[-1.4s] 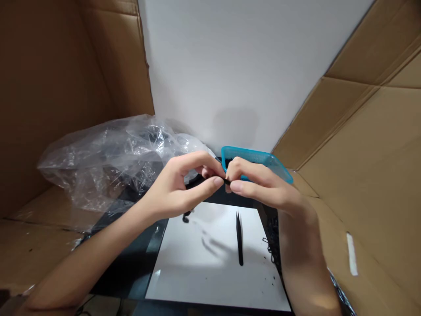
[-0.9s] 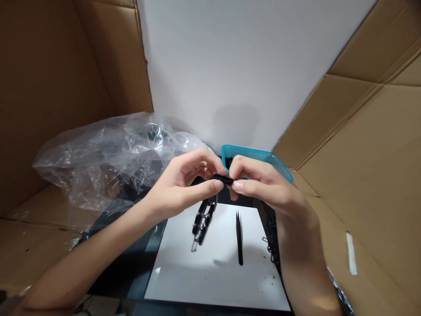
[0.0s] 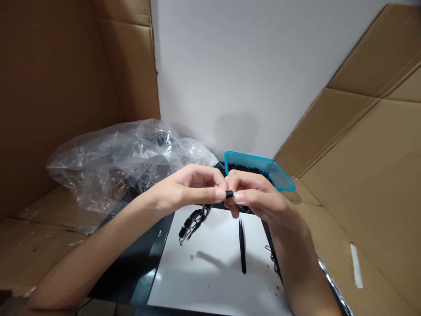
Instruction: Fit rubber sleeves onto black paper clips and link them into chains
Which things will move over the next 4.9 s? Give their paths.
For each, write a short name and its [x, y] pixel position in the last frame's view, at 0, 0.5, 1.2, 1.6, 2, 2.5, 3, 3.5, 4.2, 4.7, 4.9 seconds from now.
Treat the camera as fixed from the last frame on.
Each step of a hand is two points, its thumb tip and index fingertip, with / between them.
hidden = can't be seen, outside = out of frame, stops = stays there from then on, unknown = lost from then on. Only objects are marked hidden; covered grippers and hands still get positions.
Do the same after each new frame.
cluster of linked black clips and sleeves: [195, 219] [195, 221] [208, 201] [213, 223] [206, 238] stops
small black rubber sleeve: hidden hidden hidden [192, 148] [218, 171] [228, 180] [235, 181] [235, 190] [233, 200] [230, 204] [231, 203]
left hand: [231, 197]/[227, 201] [231, 198]/[229, 202] [228, 179]/[220, 175] [194, 146]/[196, 154] [218, 170]/[230, 172] [225, 174]/[230, 180] [229, 184]/[231, 183] [216, 192]/[222, 191] [215, 202]/[223, 211] [215, 207]/[224, 216] [216, 211]/[225, 217]
right hand: [231, 199]/[238, 202] [232, 201]/[238, 205] [228, 178]/[230, 186] [228, 190]/[234, 198] [220, 182]/[216, 191] [230, 189]/[232, 205] [238, 186]/[238, 202] [240, 192]/[236, 213] [241, 200]/[234, 221] [237, 205]/[232, 226] [239, 204]/[233, 227]

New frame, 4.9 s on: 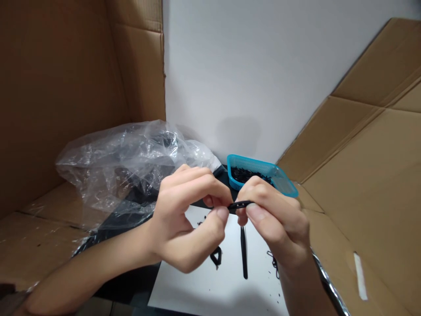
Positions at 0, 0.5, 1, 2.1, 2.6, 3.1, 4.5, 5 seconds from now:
cluster of linked black clips and sleeves: [215, 255] [215, 255] [215, 255] [215, 255] [213, 244] [218, 239] stops
small black rubber sleeve: [240, 205] [241, 205] [417, 153] hidden hidden hidden hidden hidden
left hand: [226, 212]/[235, 217] [227, 204]/[234, 219] [218, 174]/[220, 184] [258, 212]/[245, 223] [213, 237]/[215, 228] [223, 224]/[215, 232] [224, 227]/[217, 233] [222, 221]/[217, 226]
right hand: [248, 205]/[242, 228] [247, 203]/[241, 225] [413, 161]/[326, 168] [282, 176]/[275, 183] [214, 246]/[219, 242] [223, 232]/[226, 237] [223, 232]/[220, 239] [223, 228]/[224, 235]

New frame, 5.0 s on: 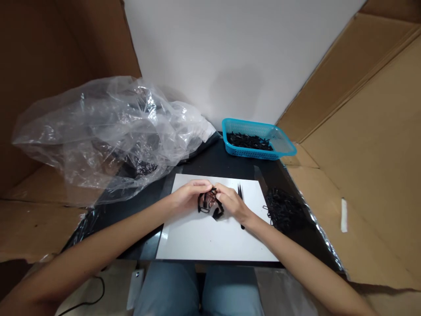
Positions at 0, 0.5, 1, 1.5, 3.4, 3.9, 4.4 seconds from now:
small black rubber sleeve: hidden [196, 167] [213, 186] [253, 166] [217, 175] [214, 175] [212, 177]
left hand: [214, 186]/[210, 192] [199, 165]/[199, 170] [216, 185]/[211, 184] [207, 175]/[206, 176] unknown
right hand: [217, 192]/[218, 199] [218, 190]/[219, 199] [215, 189]/[215, 197] [255, 171]/[249, 173] [219, 176]/[222, 180] [219, 176]/[222, 180] [217, 181]/[218, 184]

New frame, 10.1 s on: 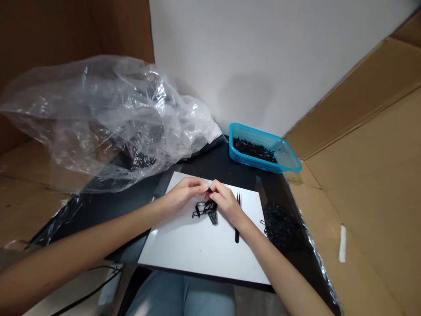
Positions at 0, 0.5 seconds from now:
left hand: [211, 188]/[206, 195] [215, 196]/[212, 190]

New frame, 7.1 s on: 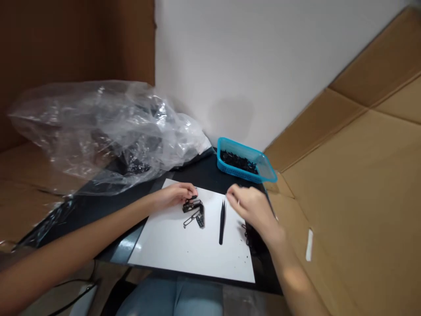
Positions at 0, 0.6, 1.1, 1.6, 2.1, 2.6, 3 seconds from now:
black tweezers: [222, 223] [244, 197] [226, 190] [224, 208] stops
left hand: [192, 198]/[195, 196] [191, 208]/[194, 207] [194, 201]/[194, 202] [195, 204]/[196, 204] stops
right hand: [224, 205]/[225, 200] [232, 194]/[230, 191] [229, 192]/[224, 191] [220, 203]/[214, 213] [216, 205]/[212, 214] stops

